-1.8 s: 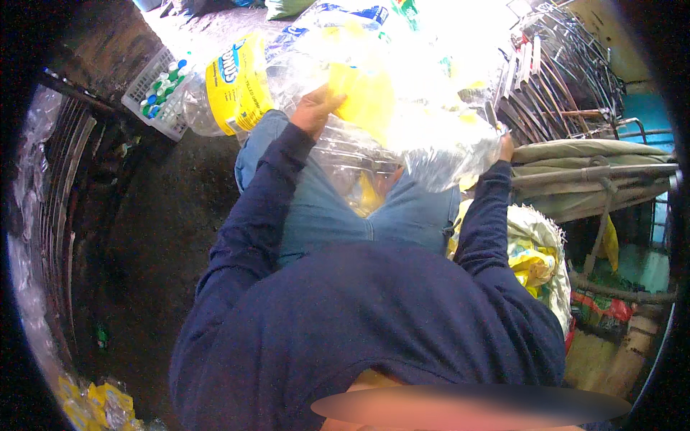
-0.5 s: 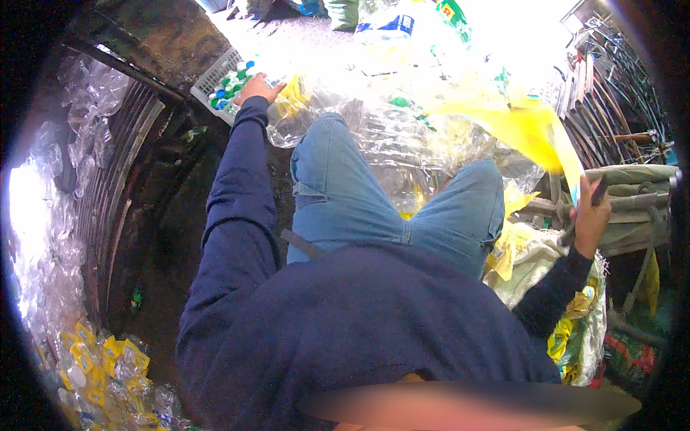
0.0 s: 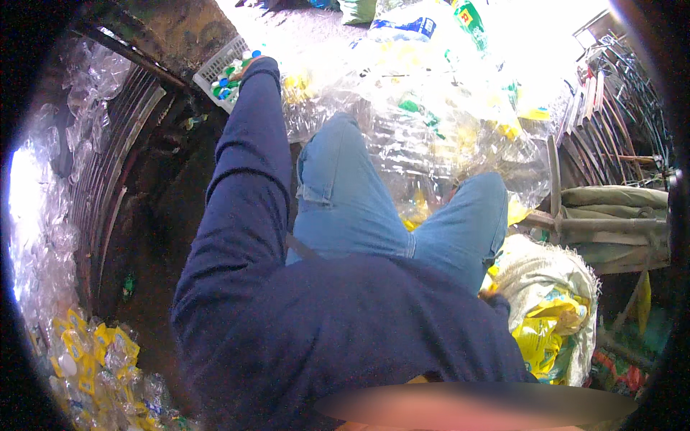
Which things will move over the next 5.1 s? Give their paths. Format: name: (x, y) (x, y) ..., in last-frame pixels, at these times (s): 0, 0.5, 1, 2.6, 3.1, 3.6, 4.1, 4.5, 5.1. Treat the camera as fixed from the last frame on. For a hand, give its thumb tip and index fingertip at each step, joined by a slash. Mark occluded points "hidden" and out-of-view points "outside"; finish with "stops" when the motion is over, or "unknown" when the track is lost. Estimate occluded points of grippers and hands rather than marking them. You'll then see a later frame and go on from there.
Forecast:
black-handled knife: hidden hidden hidden hidden (521, 242) (452, 98) (489, 90) hidden hidden
large clear plastic jug: (302, 102) (313, 95) (313, 101) (311, 105) (392, 2) (434, 20) (420, 21) (447, 114) (498, 159)
yellow Bonus label: (296, 86) (318, 83) (315, 87) (317, 90) outside (424, 39) (414, 44) (268, 83) (514, 108)
left hand: (267, 57)/(259, 58) (307, 58)/(295, 59) (311, 63)/(304, 69) (306, 76)/(301, 77) (409, 23)/(406, 19) (436, 69)/(431, 68) (405, 66)/(412, 60) (247, 10)/(255, 19) (490, 88)/(491, 52)
right hand: (488, 284)/(491, 285) (489, 291)/(486, 296) (489, 287)/(489, 282) (492, 283)/(493, 283) (529, 209)/(524, 212) (444, 106)/(445, 109) (454, 88)/(485, 65) (498, 110)/(490, 98) (616, 63)/(601, 49)

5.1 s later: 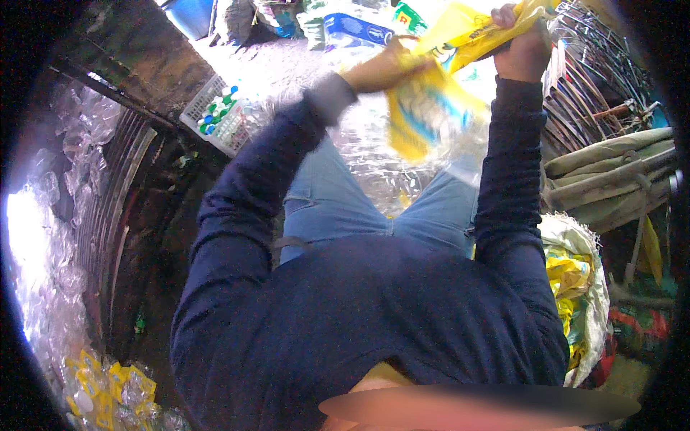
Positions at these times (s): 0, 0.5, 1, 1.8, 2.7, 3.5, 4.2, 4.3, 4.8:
black-handled knife: hidden hidden hidden hidden hidden (395, 56) (394, 79) (394, 80) (423, 132)
large clear plastic jug: (453, 135) (495, 149) (517, 158) (466, 191) (435, 177) hidden hidden hidden hidden
yellow Bonus label: (442, 81) (585, 128) hidden hidden hidden hidden hidden hidden hidden
large clear water jug: hidden hidden hidden (439, 106) (430, 100) (346, 13) (348, 54) (348, 54) (372, 60)
blue plastic label: hidden hidden (442, 84) (429, 102) (418, 106) (351, 54) (339, 88) (344, 88) (375, 85)
left hand: (428, 74)/(425, 44) (496, 168)/(497, 107) (448, 174)/(465, 153) (442, 91)/(450, 83) (424, 108)/(418, 88) (372, 51)/(366, 52) (369, 87)/(356, 90) (364, 80)/(350, 87) (377, 80)/(378, 82)
right hand: (528, 7)/(513, 2) (653, 158)/(652, 163) (638, 197)/(645, 193) (494, 228)/(498, 232) (437, 217)/(434, 199) (374, 21)/(366, 27) (381, 44)/(372, 51) (382, 45)/(375, 53) (399, 83)/(401, 97)

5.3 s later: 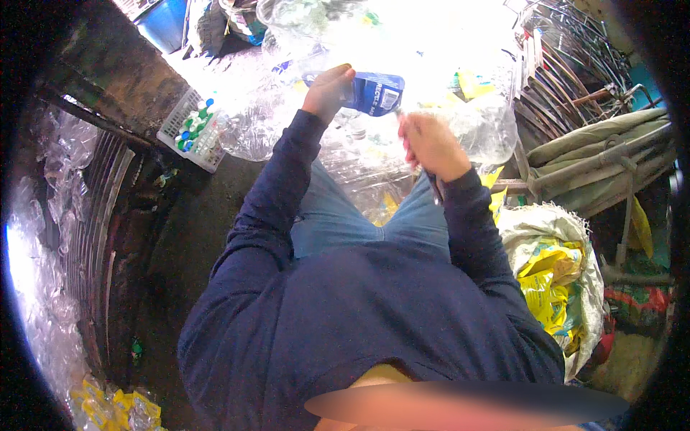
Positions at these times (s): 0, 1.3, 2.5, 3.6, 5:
black-handled knife: (428, 172) hidden (492, 195) (479, 266) hidden
large clear water jug: (361, 67) (410, 97) (410, 97) (410, 97) hidden
blue plastic label: (367, 93) (358, 89) (530, 133) hidden hidden
large clear water jug: (296, 38) (296, 38) (296, 38) (297, 36) (248, 118)
blue plastic label: hidden (305, 52) (305, 52) (319, 42) (242, 126)
left hand: (351, 67)/(353, 81) (407, 156)/(390, 146) (552, 114)/(548, 101) (320, 49)/(304, 51) (305, 108)/(305, 108)
right hand: (405, 120)/(405, 138) (504, 27)/(496, 6) (524, 134)/(540, 128) (484, 221)/(482, 229) (305, 93)/(302, 74)

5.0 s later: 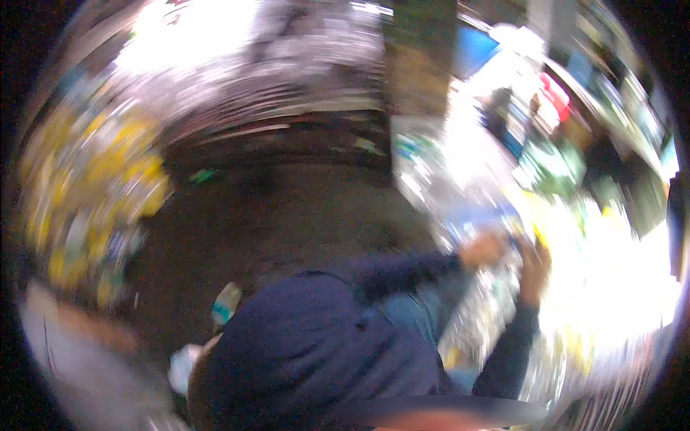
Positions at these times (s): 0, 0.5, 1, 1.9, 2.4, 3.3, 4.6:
black-handled knife: hidden (496, 292) (582, 386) outside outside outside hidden
large clear water jug: (469, 205) (438, 214) (413, 174) (431, 176) (431, 176) hidden hidden
blue plastic label: (480, 224) (504, 296) (570, 352) outside hidden hidden hidden
large clear plastic jug: hidden hidden hidden (538, 235) (534, 230) (532, 220) (561, 193)
yellow Bonus label: hidden hidden hidden hidden (535, 226) (535, 223) (562, 206)
left hand: (508, 255)/(507, 254) (512, 286)/(522, 276) (452, 195)/(461, 177) (548, 222)/(547, 214) (539, 218)/(541, 195) (541, 216)/(535, 202) (553, 221)/(550, 213)
right hand: (519, 248)/(530, 232) (516, 262)/(506, 254) (582, 361)/(591, 359) outside outside outside (464, 344)/(465, 344)

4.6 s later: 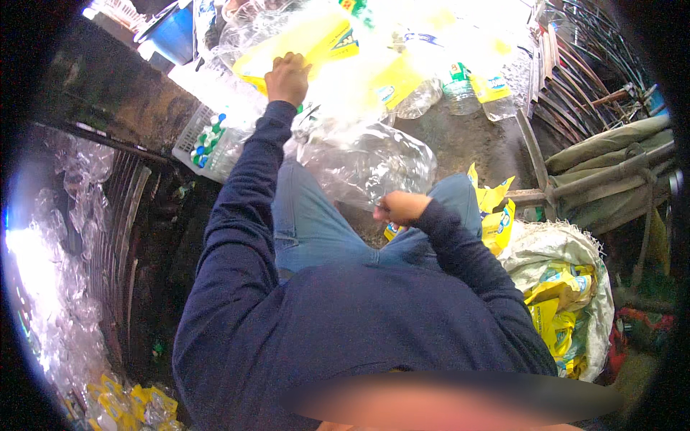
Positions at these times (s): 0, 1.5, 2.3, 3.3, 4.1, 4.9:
black-handled knife: hidden (360, 168) (385, 248) hidden hidden (496, 229)
large clear plastic jug: (289, 43) (290, 88) (233, 110) (230, 120) (226, 143) (226, 143)
yellow Bonus label: (302, 48) (341, 111) (325, 205) (535, 225) (501, 232) (496, 214)
left hand: (310, 66)/(301, 64) (326, 71)/(305, 43) (258, 50)/(233, 47) (240, 102)/(227, 93) (367, 104)/(367, 101) (337, 48)/(332, 50)
right hand: (377, 215)/(381, 211) (346, 129)/(348, 142) (368, 258)/(363, 254) (626, 278)/(632, 263) (472, 285)/(476, 280) (487, 226)/(484, 224)

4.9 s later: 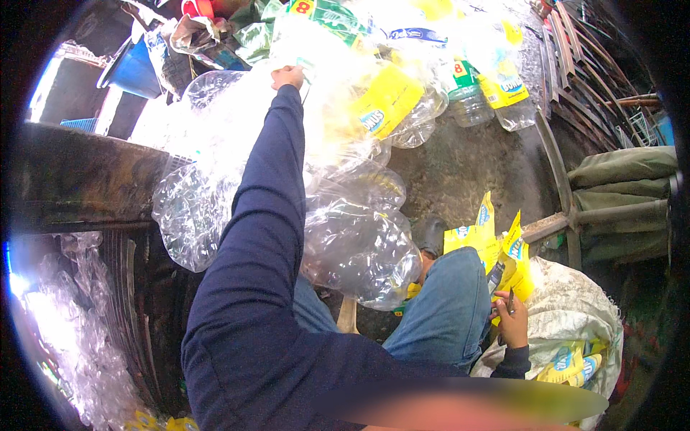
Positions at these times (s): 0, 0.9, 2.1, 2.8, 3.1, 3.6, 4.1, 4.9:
black-handled knife: (510, 304) (575, 305) (400, 45) hidden hidden hidden (420, 221) (401, 238)
clear jug with green label: (318, 27) (254, 254) (125, 235) (125, 235) (125, 235) (261, 164) (264, 131) (280, 132)
bunch of yellow-labelled clear bottles: (442, 81) hidden (410, 65) (395, 54) (413, 20) (539, 99) (492, 213) (479, 230)
left hand: (303, 67)/(298, 70) (216, 221)/(212, 203) (357, 253)/(348, 219) (351, 252)/(332, 215) (377, 265)/(374, 232) (367, 167)/(363, 151) (280, 154)/(276, 138) (282, 126)/(279, 122)
right hand: (500, 301)/(497, 295) (559, 296)/(559, 274) (386, 60)/(390, 49) (358, 85)/(355, 66) outside (392, 224)/(406, 157) (400, 237)/(422, 227) (388, 251)/(406, 242)

